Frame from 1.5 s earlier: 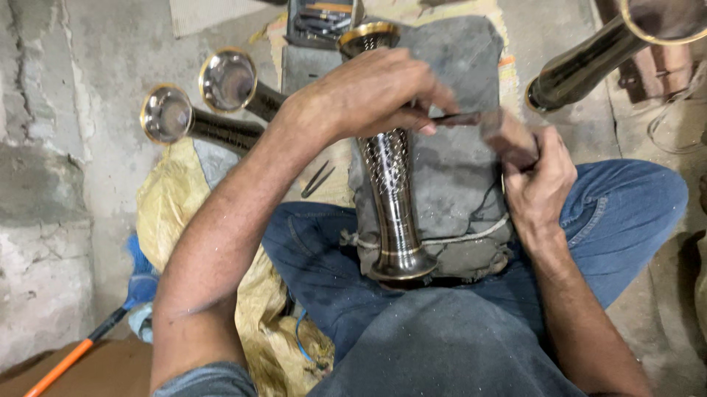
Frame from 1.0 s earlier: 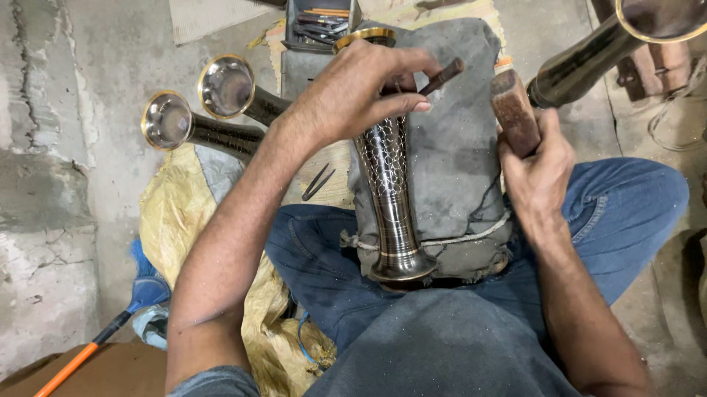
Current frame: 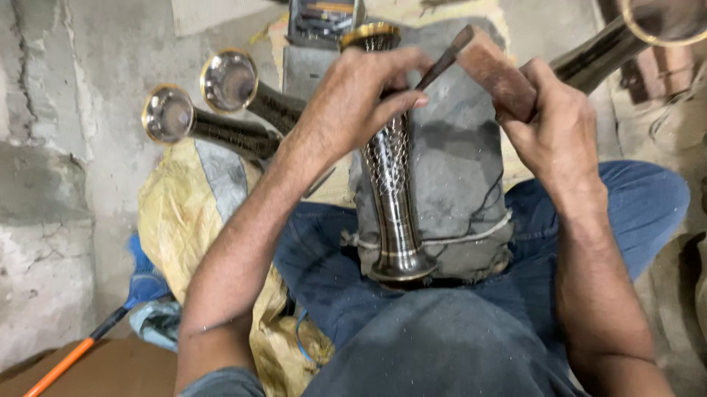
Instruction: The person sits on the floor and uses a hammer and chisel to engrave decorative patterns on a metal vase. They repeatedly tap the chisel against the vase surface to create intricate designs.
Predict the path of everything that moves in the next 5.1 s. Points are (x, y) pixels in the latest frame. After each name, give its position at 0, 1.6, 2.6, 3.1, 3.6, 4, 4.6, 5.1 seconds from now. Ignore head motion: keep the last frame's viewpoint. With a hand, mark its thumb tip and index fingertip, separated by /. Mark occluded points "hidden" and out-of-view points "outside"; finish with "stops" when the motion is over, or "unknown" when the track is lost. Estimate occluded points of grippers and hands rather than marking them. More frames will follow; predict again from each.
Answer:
wooden mallet stick: (508, 86) (422, 22) (493, 36) (532, 62) (520, 101) (425, 46) (420, 56) (423, 65)
small metal chisel: (433, 73) (365, 122) (376, 98) (425, 95) (439, 113) (328, 170) (345, 176) (346, 177)
left hand: (423, 101)/(428, 68) (384, 122)/(361, 105) (398, 105)/(385, 81) (423, 115)/(427, 79) (431, 134)/(442, 100) (336, 169)/(330, 156) (354, 181)/(346, 165) (352, 178)/(345, 161)
right hand: (501, 104)/(524, 77) (449, 32)/(449, 10) (494, 48)/(498, 22) (504, 89)/(522, 68) (506, 110)/(524, 85) (392, 84)/(417, 4) (393, 97)/(398, 23) (393, 121)/(405, 6)

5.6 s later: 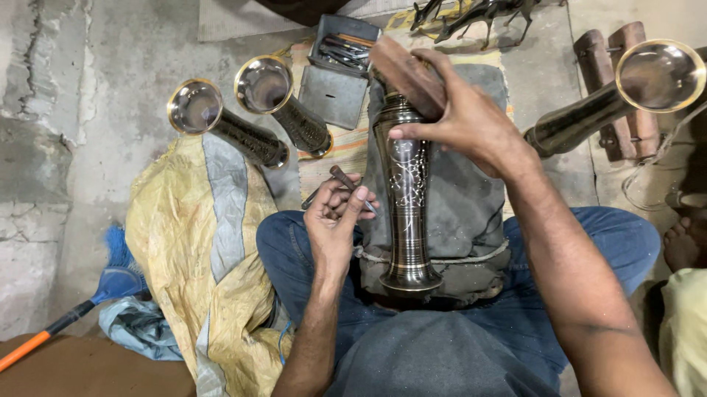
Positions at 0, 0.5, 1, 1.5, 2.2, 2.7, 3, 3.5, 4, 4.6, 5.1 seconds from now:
wooden mallet stick: (433, 97) (438, 99) (473, 107) (468, 123) (506, 147) (563, 162) (527, 195) (559, 160) (498, 150) (448, 116) (430, 100)
small metal chisel: (353, 189) (380, 185) (391, 182) (392, 190) (414, 179) (446, 190) (453, 198) (435, 185) (418, 178) (382, 191) (336, 199)
left hand: (362, 191)/(357, 177) (390, 187)/(380, 163) (401, 190)/(382, 189) (405, 196)/(383, 191) (429, 193)/(420, 164) (440, 208)/(453, 179) (440, 218)/(460, 194) (430, 206)/(439, 175) (423, 195)/(419, 170) (393, 195)/(375, 188) (351, 196)/(339, 194)
right hand: (395, 143)/(424, 50) (410, 138)/(445, 58) (454, 121)/(439, 84) (464, 130)/(463, 105) (501, 160)/(515, 134) (520, 169)/(545, 162) (515, 180)/(531, 180) (515, 159)/(540, 150) (503, 159)/(514, 144) (440, 116)/(419, 94) (399, 140)/(421, 53)

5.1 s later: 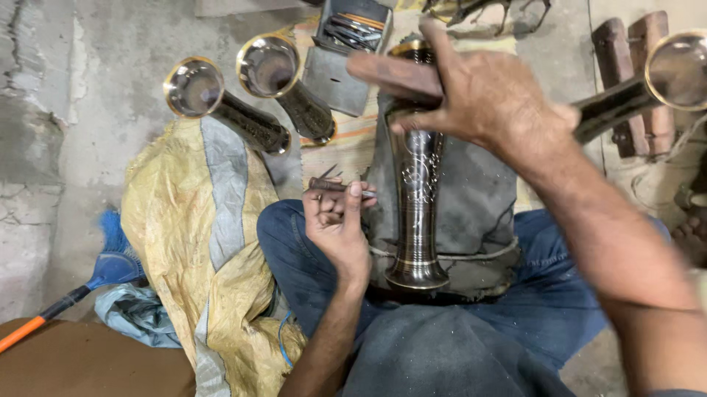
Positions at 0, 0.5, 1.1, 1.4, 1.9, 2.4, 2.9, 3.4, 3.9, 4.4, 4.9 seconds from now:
wooden mallet stick: (442, 88) (456, 84) (447, 88) (456, 79) (454, 45) (499, 49) (534, 115) (542, 163) (506, 139) (456, 72) (474, 65)
small metal chisel: (340, 189) (358, 165) (366, 137) (386, 129) (385, 129) (400, 120) (443, 130) (456, 155) (429, 172) (394, 131) (392, 135)
left hand: (355, 186)/(343, 184) (366, 164)/(356, 153) (377, 137)/(363, 117) (398, 136)/(380, 112) (399, 134)/(380, 120) (412, 131)/(399, 108) (437, 153)/(450, 120) (446, 172)/(471, 150) (428, 164)/(450, 140) (403, 136)/(386, 112) (405, 140)/(387, 126)
right hand: (407, 129)/(434, 36) (424, 125)/(450, 35) (421, 128)/(448, 42) (436, 116)/(466, 51) (446, 50)/(454, 24) (503, 66)/(511, 45) (527, 120)/(541, 110) (522, 144)/(549, 151) (489, 107)/(512, 105) (427, 112)/(445, 39) (461, 63)/(457, 38)

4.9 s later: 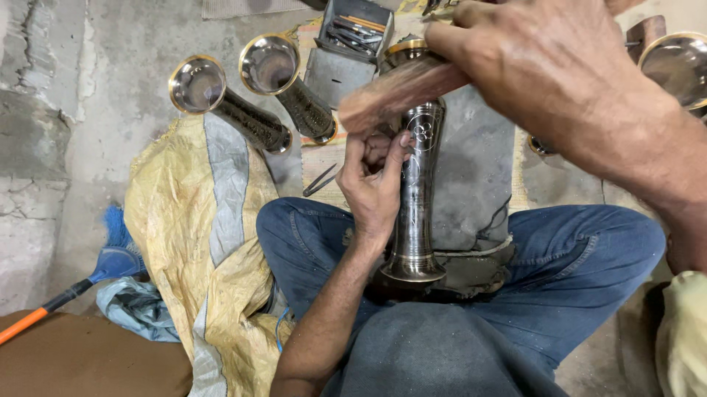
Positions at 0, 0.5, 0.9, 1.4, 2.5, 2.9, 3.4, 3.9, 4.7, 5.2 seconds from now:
wooden mallet stick: (470, 64) (446, 77) (453, 71) (494, 76) (538, 144) (543, 145) (511, 71) (451, 83) (478, 109) (505, 92)
small metal chisel: (390, 135) (385, 144) (388, 145) (399, 137) (460, 143) (466, 152) (387, 137) (385, 146) (381, 177) (402, 143)
left hand: (404, 139)/(385, 126) (399, 145)/(383, 148) (401, 149)/(380, 146) (411, 145)/(389, 136) (454, 163)/(471, 135) (451, 166)/(469, 140) (400, 146)/(385, 127) (399, 151)/(380, 146) (398, 170)/(378, 158) (411, 154)/(395, 135)
right hand: (457, 63)/(452, 38) (462, 60)/(441, 38) (463, 77)/(456, 43) (502, 76)/(499, 50) (512, 158)/(530, 152) (511, 150)/(532, 143) (494, 70)/(494, 52) (473, 66)/(448, 45) (492, 99)/(471, 71) (507, 93)/(515, 71)

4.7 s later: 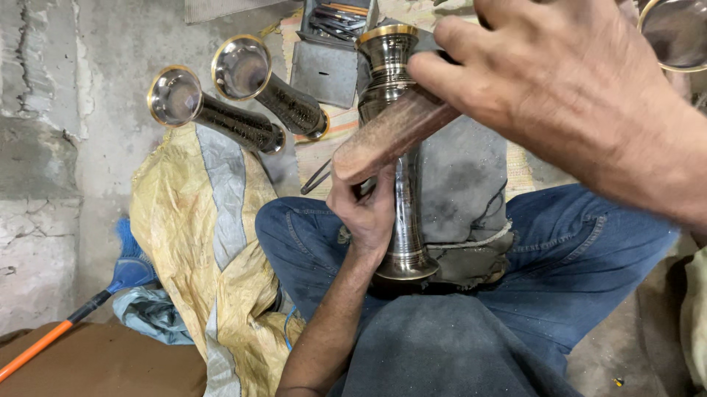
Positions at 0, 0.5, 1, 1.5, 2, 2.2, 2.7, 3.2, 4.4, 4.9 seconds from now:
wooden mallet stick: (458, 94) (489, 71) (503, 91) (540, 128) (530, 132) (547, 113) (543, 140) (553, 108) (456, 88) (508, 78)
small metal chisel: (373, 171) (391, 133) (417, 114) (449, 130) (442, 124) (442, 121) (457, 139) (386, 123) (381, 142) (396, 132)
left hand: (390, 162)/(369, 151) (402, 144)/(383, 126) (428, 138)/(417, 104) (443, 153)/(451, 121) (442, 147)/(444, 112) (439, 145)/(443, 112) (448, 160)/(464, 127) (401, 138)/(386, 112) (394, 154)/(372, 147) (411, 143)/(394, 121)
right hand: (473, 81)/(446, 54) (492, 72)/(496, 48) (503, 103)/(520, 88) (502, 150)/(524, 136) (503, 148)/(524, 130) (504, 136)/(529, 117) (507, 162)/(530, 150) (508, 132)/(531, 115) (461, 88)/(454, 55) (492, 86)/(503, 57)

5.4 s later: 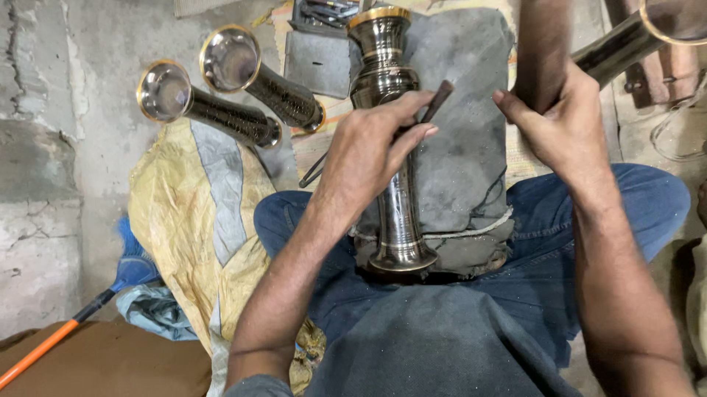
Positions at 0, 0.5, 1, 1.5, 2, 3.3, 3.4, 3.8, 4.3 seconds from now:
wooden mallet stick: (541, 61) (512, 127) (481, 63) (458, 64) (510, 60) (526, 146) (534, 117) (503, 69) (446, 50)
small metal chisel: (431, 110) (448, 131) (384, 121) (379, 135) (408, 120) (434, 132) (405, 121) (389, 128) (377, 131)
left hand: (435, 133)/(431, 96) (444, 150)/(454, 115) (398, 138)/(380, 113) (392, 146)/(370, 136) (415, 142)/(399, 109) (430, 155)/(437, 121) (412, 144)/(406, 109) (404, 143)/(388, 115) (395, 145)/(376, 140)
right hand: (500, 107)/(519, 92) (503, 137)/(524, 128) (475, 72)/(494, 53) (449, 57)/(437, 29) (496, 89)/(507, 56) (504, 147)/(530, 145) (505, 131)/(527, 115) (486, 79)/(496, 53) (450, 64)/(447, 38)

